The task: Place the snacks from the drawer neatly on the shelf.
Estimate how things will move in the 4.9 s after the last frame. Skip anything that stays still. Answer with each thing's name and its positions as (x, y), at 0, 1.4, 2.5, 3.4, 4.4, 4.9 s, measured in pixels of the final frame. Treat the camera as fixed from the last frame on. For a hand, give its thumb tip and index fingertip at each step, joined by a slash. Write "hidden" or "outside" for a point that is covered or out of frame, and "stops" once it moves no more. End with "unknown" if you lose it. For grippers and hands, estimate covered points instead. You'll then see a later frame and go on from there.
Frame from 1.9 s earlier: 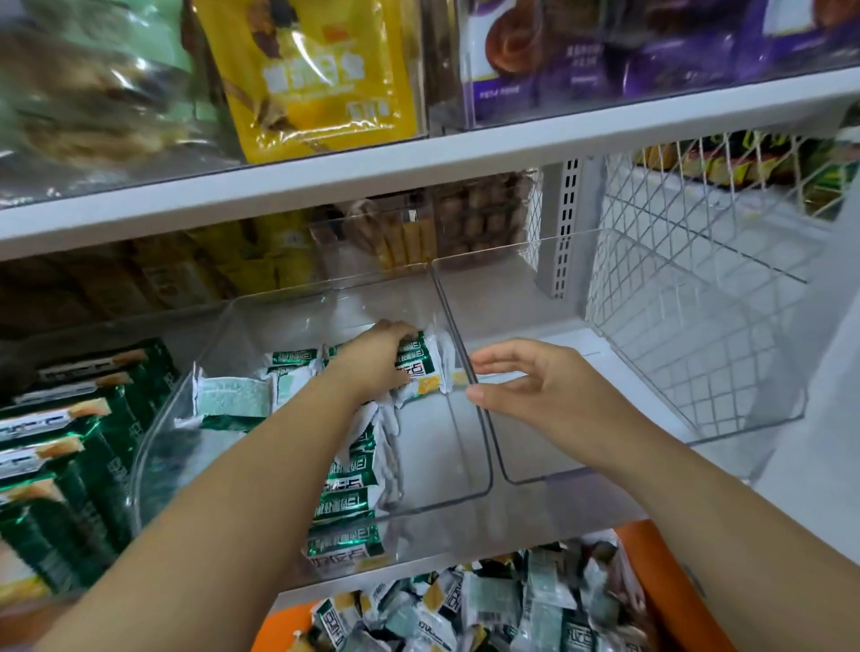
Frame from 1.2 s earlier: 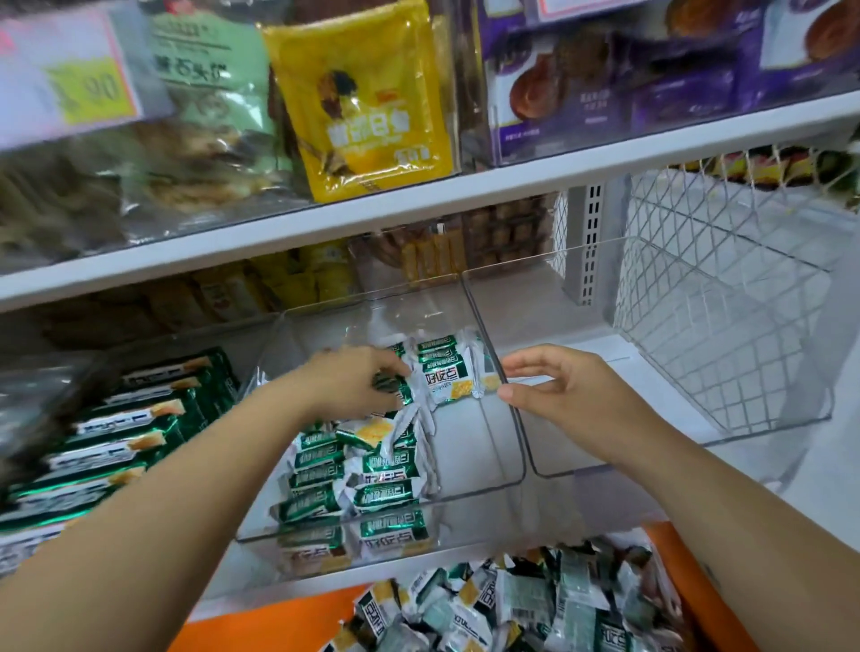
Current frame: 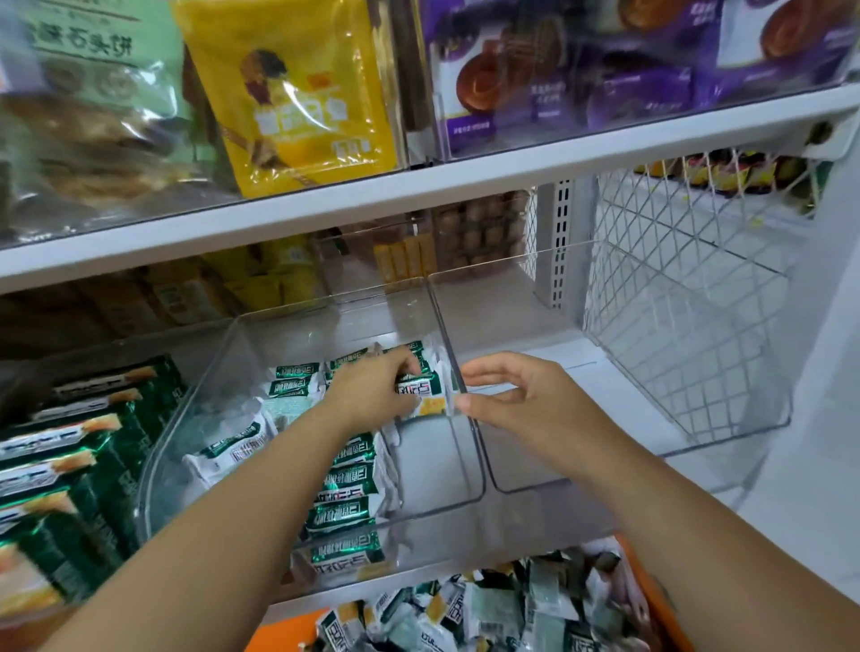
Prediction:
small green and white biscuit packet: (230, 450) (375, 417) (440, 336) (407, 384) (428, 421) (425, 434)
small green and white biscuit packet: (288, 409) hidden (329, 382) (362, 382) hidden hidden
left hand: (415, 397)/(416, 371) (338, 430)/(354, 405) (318, 368)/(319, 362) (415, 415)/(400, 342) (424, 431)/(418, 383) (407, 419)/(408, 391)
right hand: (450, 395)/(456, 369) (404, 356)/(387, 360) (442, 351)/(469, 315) (396, 413)/(415, 357) (443, 396)/(446, 361) (464, 414)/(457, 402)

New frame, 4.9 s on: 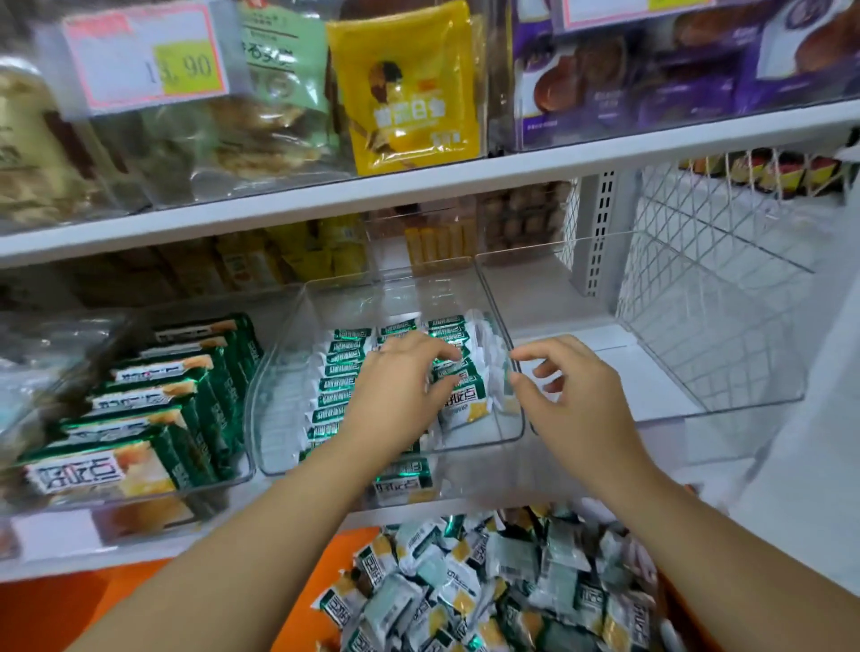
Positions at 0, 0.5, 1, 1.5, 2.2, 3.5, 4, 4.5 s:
handful of green and white biscuit packets: hidden hidden hidden hidden (494, 628) outside (482, 628) (458, 604)
left hand: (457, 374)/(458, 351) (410, 585)/(422, 562) (461, 612)/(466, 536) (476, 611)/(475, 601) (480, 638)/(487, 589) outside/(487, 620) outside/(478, 592) (434, 631)/(451, 534)
right hand: (510, 369)/(505, 357) (518, 599)/(510, 573) (505, 612)/(493, 527) (522, 587)/(511, 557) (495, 603)/(486, 584) outside/(490, 613) outside/(479, 588) outside/(442, 568)

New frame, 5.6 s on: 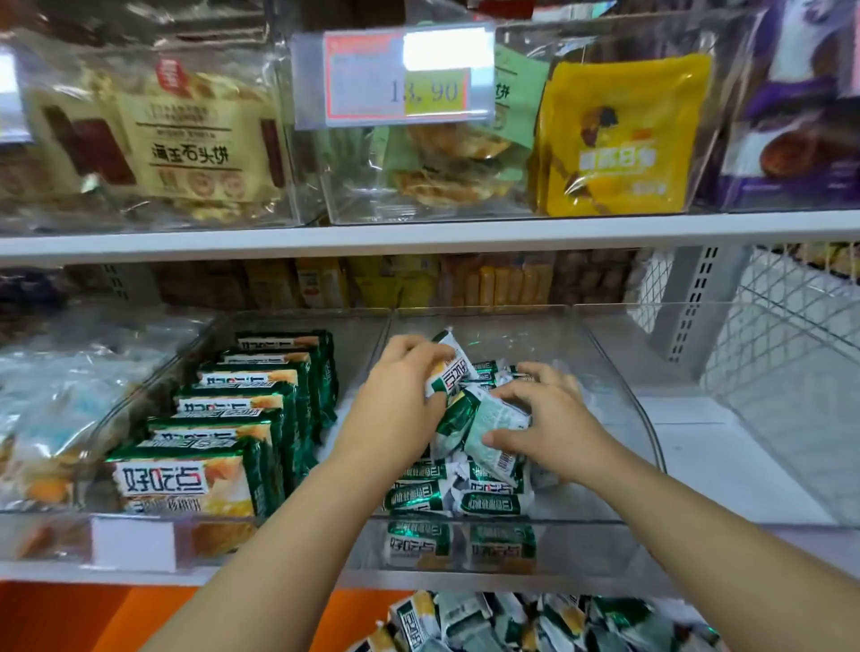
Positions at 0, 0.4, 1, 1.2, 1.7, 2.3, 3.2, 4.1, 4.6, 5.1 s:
small green and white biscuit packet: (449, 366) (431, 358) (531, 449) (512, 555) (549, 553) (525, 563) hidden hidden hidden hidden
small green and white biscuit packet: (496, 430) (513, 397) (693, 478) (612, 601) (672, 582) (661, 649) (587, 441) (561, 488) stops
small green and white biscuit packet: hidden hidden hidden hidden (518, 418) (518, 418) (518, 418) (518, 418) (519, 406) (487, 404)
left hand: (441, 385)/(454, 342) (431, 346)/(424, 343) (564, 454)/(527, 415) (548, 540)/(527, 505) (558, 556)/(532, 510) (545, 530)/(545, 523) (397, 418)/(388, 382) (384, 404)/(380, 372) (381, 403)/(377, 369) (490, 383)/(479, 338)
right hand: (478, 433)/(487, 387) (491, 400)/(509, 372) (602, 449)/(652, 417) (590, 577)/(567, 525) (634, 587)/(622, 468) (639, 618)/(619, 517) (586, 462)/(560, 389) (558, 466)/(560, 429) (527, 419)/(512, 387) (493, 381)/(491, 383)

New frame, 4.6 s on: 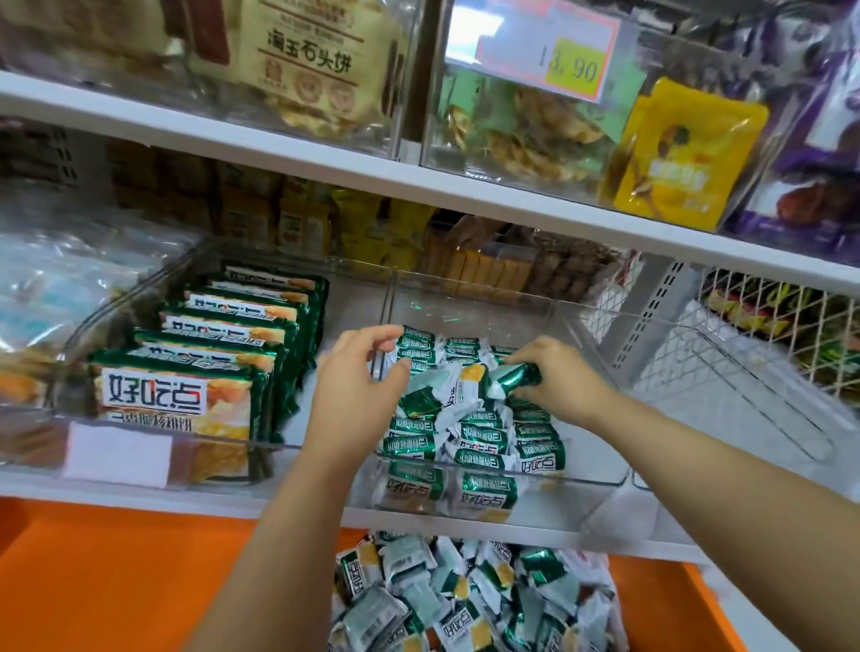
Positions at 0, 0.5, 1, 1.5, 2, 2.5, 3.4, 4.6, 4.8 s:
small green and white biscuit packet: (511, 379) (527, 362) (392, 304) (418, 302) (462, 336) (578, 412) hidden hidden hidden
small green and white biscuit packet: (465, 391) (469, 395) (474, 400) (472, 402) (557, 368) (604, 432) (571, 465) (553, 504) (553, 504)
left hand: (403, 352)/(402, 320) (528, 345)/(521, 306) (383, 292)/(372, 271) (418, 300)/(390, 279) (472, 327)/(447, 307) (615, 451)/(575, 379) (576, 483)/(566, 440) (547, 404)/(537, 363) (554, 399)/(538, 368)
right hand: (514, 392)/(503, 362) (537, 343)/(518, 349) (470, 396)/(485, 362) (467, 404)/(484, 377) (550, 378)/(556, 336) (586, 440)/(592, 385) (644, 445)/(634, 398) (633, 448)/(620, 400) (633, 445)/(619, 402)

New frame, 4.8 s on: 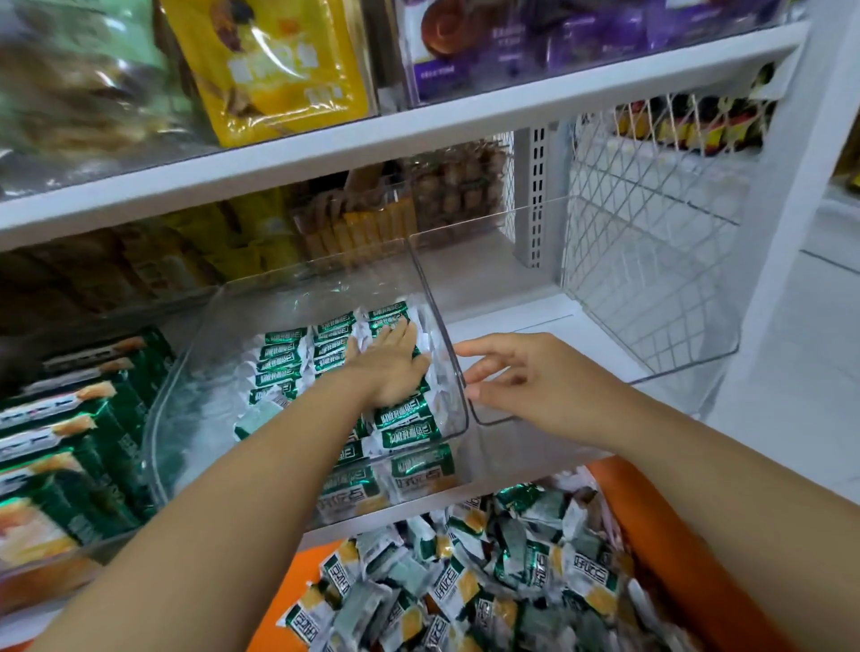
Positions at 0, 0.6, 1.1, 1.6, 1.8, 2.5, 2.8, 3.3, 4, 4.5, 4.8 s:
small green and white biscuit packet: (259, 418) (278, 418) (293, 418) (308, 424) (313, 432) (267, 318) stops
left hand: (427, 348)/(413, 318) (432, 440)/(428, 363) (293, 440)/(308, 391) (301, 434)/(314, 363) (302, 440)/(308, 391) (176, 391)/(179, 361) (169, 395)/(175, 362) (135, 411)/(141, 372) outside/(403, 638) outside outside
right hand: (460, 385)/(443, 340) (462, 387)/(445, 340) (419, 380)/(404, 348) (335, 446)/(296, 379) (335, 441)/(316, 386) (278, 319)/(275, 290) (281, 319)/(274, 298) (259, 348)/(245, 333) outside/(449, 613) outside/(445, 644) outside

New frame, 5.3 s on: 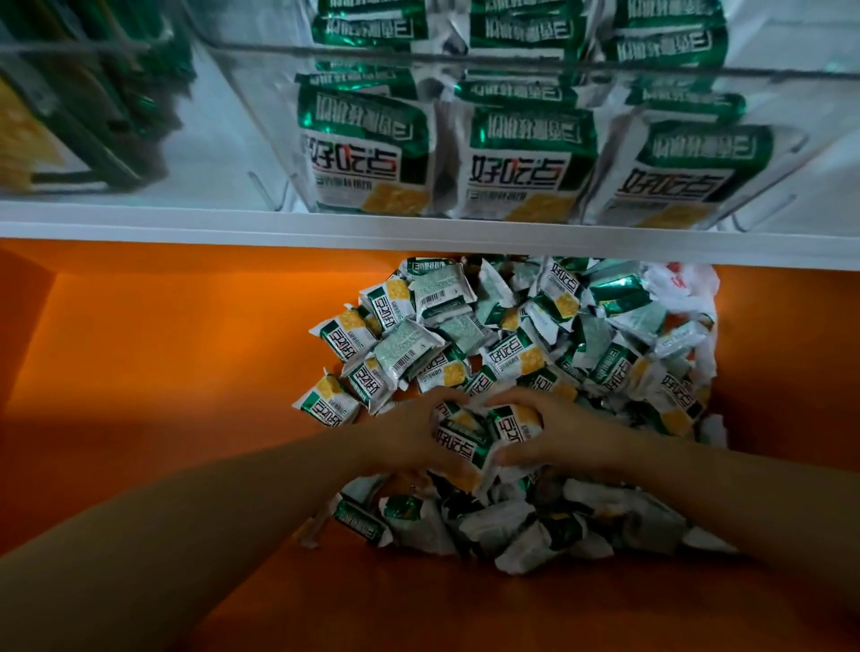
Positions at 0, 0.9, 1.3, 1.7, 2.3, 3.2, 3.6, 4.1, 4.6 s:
handful of green and white biscuit packets: (486, 437) outside (602, 7) (635, 34) (619, 97) stops

